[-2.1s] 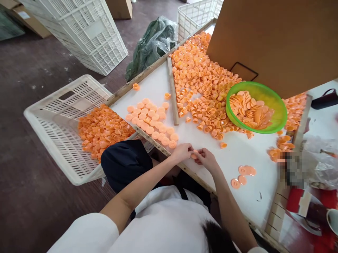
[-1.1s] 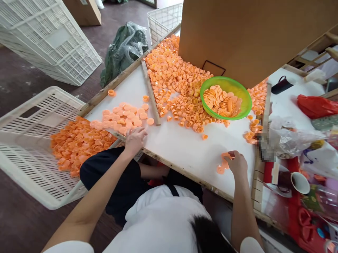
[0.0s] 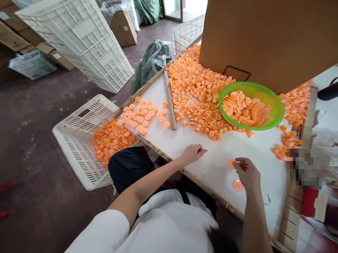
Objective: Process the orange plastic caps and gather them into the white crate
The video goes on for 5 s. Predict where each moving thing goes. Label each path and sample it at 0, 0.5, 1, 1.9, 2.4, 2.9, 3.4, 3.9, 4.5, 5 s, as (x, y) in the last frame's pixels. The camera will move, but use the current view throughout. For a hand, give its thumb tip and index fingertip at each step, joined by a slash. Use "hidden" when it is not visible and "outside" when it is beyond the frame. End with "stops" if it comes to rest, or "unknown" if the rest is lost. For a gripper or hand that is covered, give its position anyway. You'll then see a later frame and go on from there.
orange plastic disc: (233, 164) (205, 160) (193, 153) (193, 154) (192, 156) (150, 129) stops
orange plastic cap: (200, 150) (193, 153) (193, 155) hidden hidden hidden hidden hidden hidden hidden
orange plastic disc: hidden (248, 169) (248, 169) (248, 169) (248, 169) (248, 170) (243, 165) (200, 151) (198, 150) (196, 150)
orange plastic cap: hidden hidden hidden hidden hidden hidden (189, 137) (194, 149) hidden hidden
left hand: (206, 150)/(202, 154) (193, 144)/(193, 147) (193, 151)/(195, 148) (192, 153)/(193, 154) (193, 153)/(193, 154) (175, 132)/(177, 127) (187, 138)/(190, 139) (191, 149)/(192, 149) (195, 147)/(194, 148) (198, 149)/(194, 149)
right hand: (234, 162)/(236, 160) (207, 157)/(209, 156) (196, 153)/(199, 151) (193, 156)/(196, 154) (193, 152)/(195, 152) (247, 170)/(252, 166) (238, 162)/(240, 165) (201, 152)/(204, 154) (199, 150)/(202, 151) (193, 149)/(198, 149)

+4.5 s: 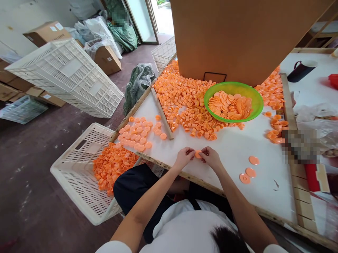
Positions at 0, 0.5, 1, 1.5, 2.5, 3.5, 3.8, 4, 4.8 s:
orange plastic disc: (198, 154) (197, 154) (197, 155) (191, 154) (152, 149) stops
orange plastic disc: (254, 160) (254, 160) (254, 160) (254, 160) (227, 153) (198, 156) (198, 153) (198, 157) (158, 151)
left hand: (195, 152)/(195, 152) (198, 152)/(195, 153) (197, 155)/(195, 155) (189, 153)/(189, 153) (199, 154)/(200, 150) (198, 154)/(196, 155) (198, 154)/(196, 155) (198, 154)/(196, 155) (176, 142)/(177, 138)
right hand: (200, 153)/(202, 153) (194, 154)/(199, 153) (196, 157)/(198, 154) (200, 150)/(203, 152) (228, 153)/(229, 152) (199, 154)/(201, 155) (197, 158)/(201, 155) (196, 154)/(200, 154) (252, 168)/(257, 166)

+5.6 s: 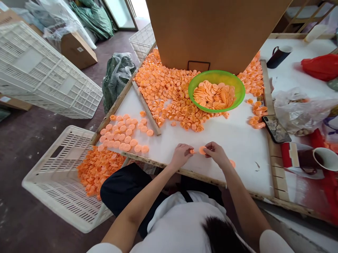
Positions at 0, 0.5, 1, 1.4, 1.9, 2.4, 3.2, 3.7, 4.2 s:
orange plastic disc: (203, 150) (190, 152) (191, 151) (191, 152) (175, 148) (151, 147) stops
orange plastic disc: (232, 164) (232, 164) (232, 164) (232, 164) (229, 162) (226, 160) (206, 152) (194, 153) (194, 153)
orange plastic cap: hidden hidden hidden hidden hidden (185, 125) (193, 152) (193, 154) hidden
left hand: (192, 155)/(194, 149) (191, 150)/(190, 151) (191, 150)/(189, 151) (191, 150)/(189, 151) (172, 149)/(173, 147) (190, 126)/(187, 123) (191, 148)/(191, 145) (193, 150)/(194, 149) (193, 150)/(194, 151)
right hand: (203, 148)/(206, 149) (191, 150)/(194, 151) (189, 148)/(194, 151) (190, 149)/(194, 150) (210, 149)/(213, 148) (224, 159)/(227, 158) (208, 148)/(207, 151) (194, 150)/(196, 150) (195, 150)/(196, 152)

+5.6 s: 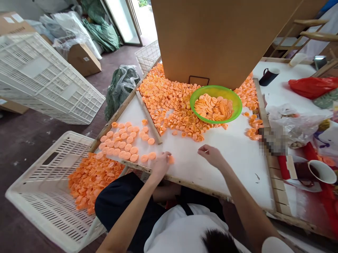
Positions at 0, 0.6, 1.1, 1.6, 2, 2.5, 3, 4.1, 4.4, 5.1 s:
orange plastic disc: (171, 160) (152, 162) stops
handful of orange discs: hidden (212, 113) (212, 109) (234, 126) (230, 154) (228, 153) stops
orange plastic disc: hidden hidden hidden hidden hidden hidden (233, 150) (198, 162) (192, 164) (191, 163)
orange plastic cap: hidden hidden hidden hidden (178, 142) (174, 145) (179, 151) (192, 164) (191, 166) hidden
left hand: (168, 160)/(172, 156) (169, 126)/(161, 119) (183, 139)/(181, 129) (178, 148)/(176, 138) (177, 148)/(178, 140) (177, 148)/(174, 142) (177, 151)/(179, 149) (189, 161)/(190, 158) (193, 163)/(191, 163) (192, 163)/(191, 162)
right hand: (199, 152)/(200, 153) (210, 119)/(215, 112) (214, 115)/(212, 110) (235, 121)/(234, 118) (231, 150)/(230, 149) (234, 148)/(230, 146) (235, 150)/(236, 146) (199, 162)/(201, 161) (192, 163)/(195, 163) (190, 166)/(195, 163)

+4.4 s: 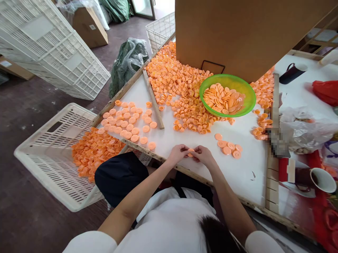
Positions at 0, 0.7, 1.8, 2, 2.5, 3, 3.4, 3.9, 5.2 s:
orange plastic disc: (191, 153) (190, 151) (159, 143) (159, 143) (158, 142) (158, 142) (158, 142) (158, 142) hidden
orange plastic disc: (218, 137) (218, 137) (218, 137) (219, 136) (206, 146) (198, 152) (191, 152) (191, 152) (153, 147)
orange plastic cap: hidden hidden hidden (172, 128) (182, 144) (190, 151) (190, 153) hidden hidden
left hand: (191, 152)/(190, 151) (191, 152)/(189, 151) (158, 138)/(160, 134) (174, 130)/(173, 125) (181, 146)/(184, 142) (188, 150)/(190, 147) (192, 151)/(190, 150) (191, 151)/(190, 150) (183, 133)/(184, 128)
right hand: (190, 152)/(194, 153) (188, 154)/(193, 152) (218, 137)/(220, 132) (219, 138)/(220, 133) (207, 144)/(208, 144) (200, 151)/(200, 150) (191, 150)/(194, 151) (189, 148)/(193, 151) (220, 145)/(221, 141)

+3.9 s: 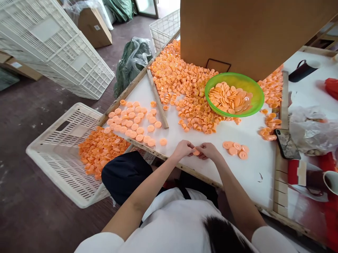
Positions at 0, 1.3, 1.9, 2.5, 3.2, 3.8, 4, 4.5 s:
orange plastic disc: (196, 152) (158, 146) stops
orange plastic disc: hidden (227, 143) (207, 151) (199, 157) (199, 155) (181, 150) (166, 146) (165, 146)
orange plastic cap: hidden (186, 128) (197, 153) (198, 158) hidden hidden hidden hidden
left hand: (196, 151)/(195, 150) (188, 132)/(189, 128) (193, 153)/(197, 151) (200, 155)/(199, 155) (199, 155)/(198, 155) (179, 150)/(180, 149) (167, 139)/(168, 134) (189, 139)/(191, 132)
right hand: (194, 147)/(198, 150) (226, 145)/(227, 141) (209, 149)/(208, 150) (201, 154)/(203, 157) (198, 159)/(203, 156) (217, 150)/(220, 150) (232, 152)/(238, 148) (236, 153)/(237, 151)

